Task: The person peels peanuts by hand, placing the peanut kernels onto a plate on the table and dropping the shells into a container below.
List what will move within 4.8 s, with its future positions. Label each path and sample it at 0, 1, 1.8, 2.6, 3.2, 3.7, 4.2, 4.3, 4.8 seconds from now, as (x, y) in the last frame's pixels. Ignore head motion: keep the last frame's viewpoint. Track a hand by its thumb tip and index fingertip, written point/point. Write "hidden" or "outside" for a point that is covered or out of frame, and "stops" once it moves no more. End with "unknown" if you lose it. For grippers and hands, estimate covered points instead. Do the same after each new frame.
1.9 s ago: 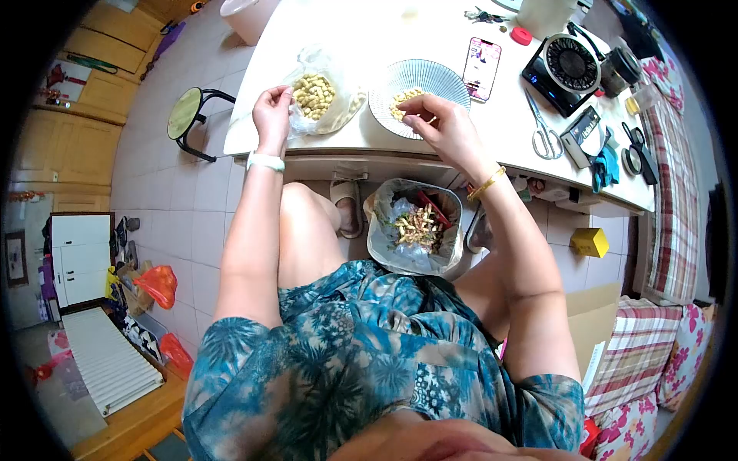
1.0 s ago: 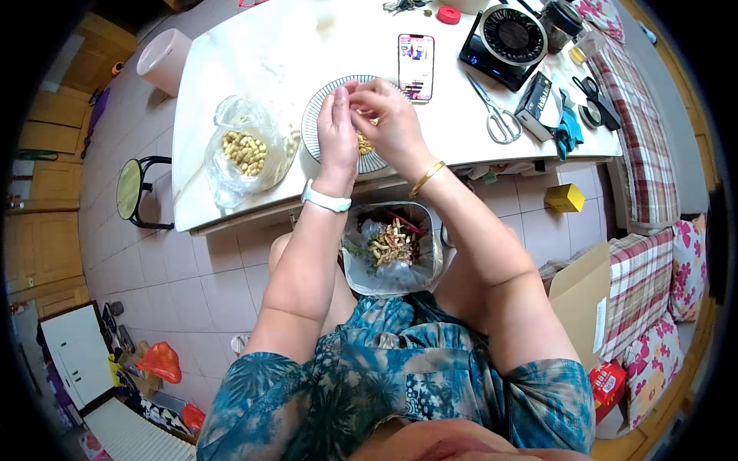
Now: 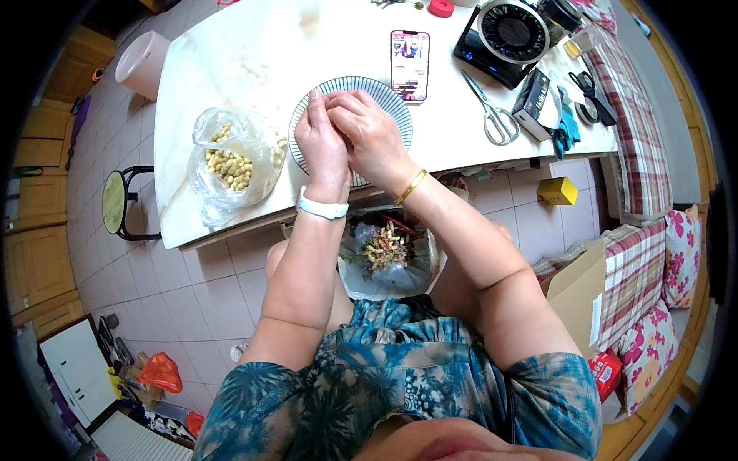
peanut pod: hidden hidden hidden hidden (323, 123) (333, 121) (337, 116) (338, 115) (341, 110)
left hand: (311, 95)/(342, 96) (304, 98)/(339, 97) (306, 101)/(339, 100) (303, 101)/(339, 101) (302, 97)/(331, 90) (312, 98)/(344, 91) (338, 97)/(352, 90) (339, 101)/(350, 92) (335, 109)/(345, 101)
right hand: (333, 129)/(328, 118) (333, 132)/(326, 119) (333, 131)/(327, 118) (333, 132)/(325, 121) (336, 131)/(331, 120) (338, 127)/(334, 113) (354, 108)/(352, 99) (354, 110)/(352, 99) (352, 117)/(355, 109)

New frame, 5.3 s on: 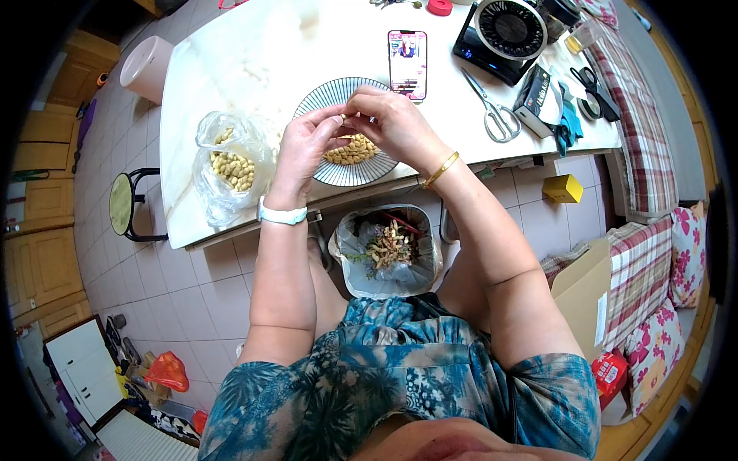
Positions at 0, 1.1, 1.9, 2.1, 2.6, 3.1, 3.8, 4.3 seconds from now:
peanut pod: hidden hidden (334, 102) (333, 103) (337, 105) (337, 106) (342, 103) (323, 121)
left hand: (340, 116)/(349, 108) (339, 124)/(351, 114) (338, 117)/(335, 109) (339, 118)/(334, 112) (343, 118)/(341, 116) (342, 119)/(339, 116) (338, 109)/(345, 102) (319, 113)/(340, 98)
right hand: (350, 122)/(354, 115) (346, 129)/(347, 122) (339, 108)/(337, 106) (339, 107)/(334, 104) (345, 105)/(338, 108) (347, 104)/(338, 107) (350, 99)/(343, 100) (335, 122)/(334, 115)

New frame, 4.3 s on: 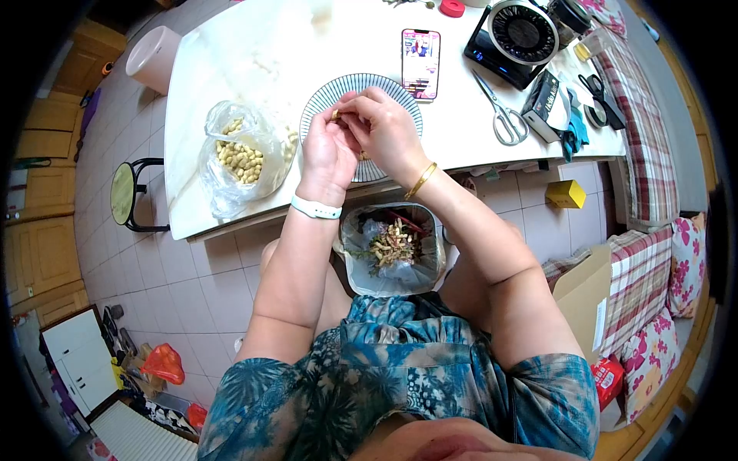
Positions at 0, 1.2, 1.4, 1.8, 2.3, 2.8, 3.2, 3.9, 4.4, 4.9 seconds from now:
peanut pod: (336, 115) (315, 110) (329, 114) (341, 108) (356, 100) (344, 104) (343, 106) (331, 110) stops
left hand: (332, 107)/(353, 94) (304, 106)/(322, 86) (319, 109)/(342, 90) (341, 112)/(365, 100) (339, 103)/(360, 107) (347, 102)/(347, 106) (353, 103)/(353, 109) (341, 105)/(350, 119) stops
right hand: (348, 117)/(347, 110) (350, 232)/(350, 232) (349, 138)/(345, 125) (363, 125)/(357, 117) (367, 97)/(367, 96) (354, 114)/(357, 105) (364, 113)/(369, 109) (355, 118)/(355, 113) stops

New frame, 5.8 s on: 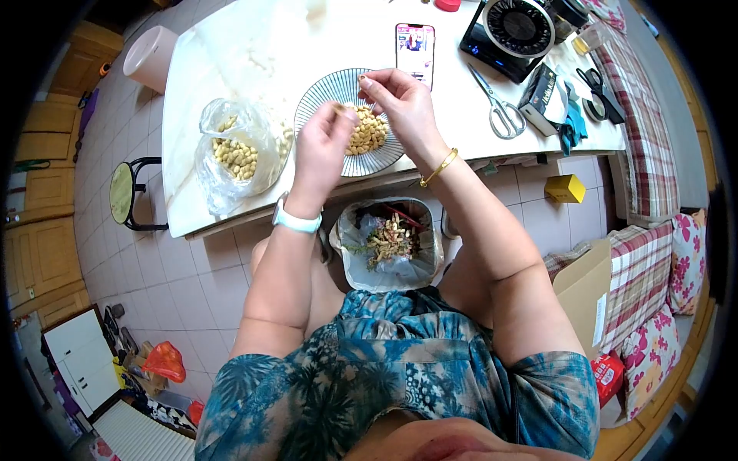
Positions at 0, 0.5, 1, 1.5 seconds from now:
left hand: (351, 111)/(357, 120) (398, 244)/(394, 233) (396, 161)/(395, 164) (333, 97)/(352, 111)
right hand: (364, 82)/(361, 81) (354, 86)/(352, 85) (350, 93)/(351, 91) (344, 106)/(343, 99)

